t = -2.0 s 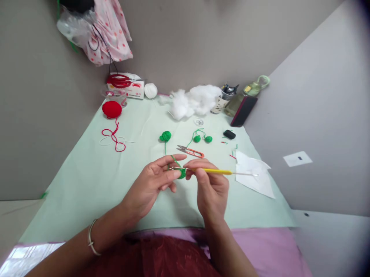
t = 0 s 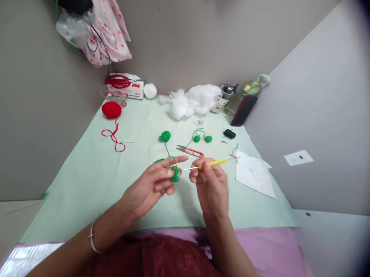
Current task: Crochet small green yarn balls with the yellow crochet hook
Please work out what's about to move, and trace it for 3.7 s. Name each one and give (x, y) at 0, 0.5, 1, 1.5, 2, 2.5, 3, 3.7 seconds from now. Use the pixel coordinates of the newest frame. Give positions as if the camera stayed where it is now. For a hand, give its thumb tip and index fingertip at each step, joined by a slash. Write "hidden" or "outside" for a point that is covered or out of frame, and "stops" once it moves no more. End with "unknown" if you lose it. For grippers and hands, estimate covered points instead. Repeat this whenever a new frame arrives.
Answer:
yellow crochet hook: (210, 164) (212, 166) (271, 153) (258, 126) (240, 134) (218, 136) (206, 138) (211, 145)
small green crochet piece in progress: (175, 176) (182, 175) (187, 141) (192, 126) (181, 127) (188, 143) (175, 151) (173, 151)
left hand: (179, 170)/(187, 158) (183, 172)/(185, 158) (193, 141)/(195, 122) (197, 117)/(200, 108) (190, 122)/(193, 119) (190, 139)/(194, 131) (176, 148)/(178, 140) (173, 145)/(176, 138)
right hand: (205, 161)/(195, 166) (203, 164)/(193, 167) (224, 144)/(210, 138) (230, 125)/(218, 122) (211, 132)/(202, 125) (203, 135)/(195, 136) (198, 138)/(187, 144) (193, 145)/(183, 146)

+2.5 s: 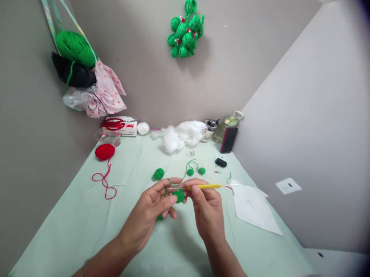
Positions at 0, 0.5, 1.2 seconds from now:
yellow crochet hook: (206, 186) (196, 188) (201, 196)
small green crochet piece in progress: (179, 196) (168, 203) (166, 202)
left hand: (180, 194)/(184, 181) (168, 201)/(170, 189) (165, 198)/(168, 185)
right hand: (193, 186)/(185, 186) (188, 189)/(179, 195) (185, 195)/(175, 197)

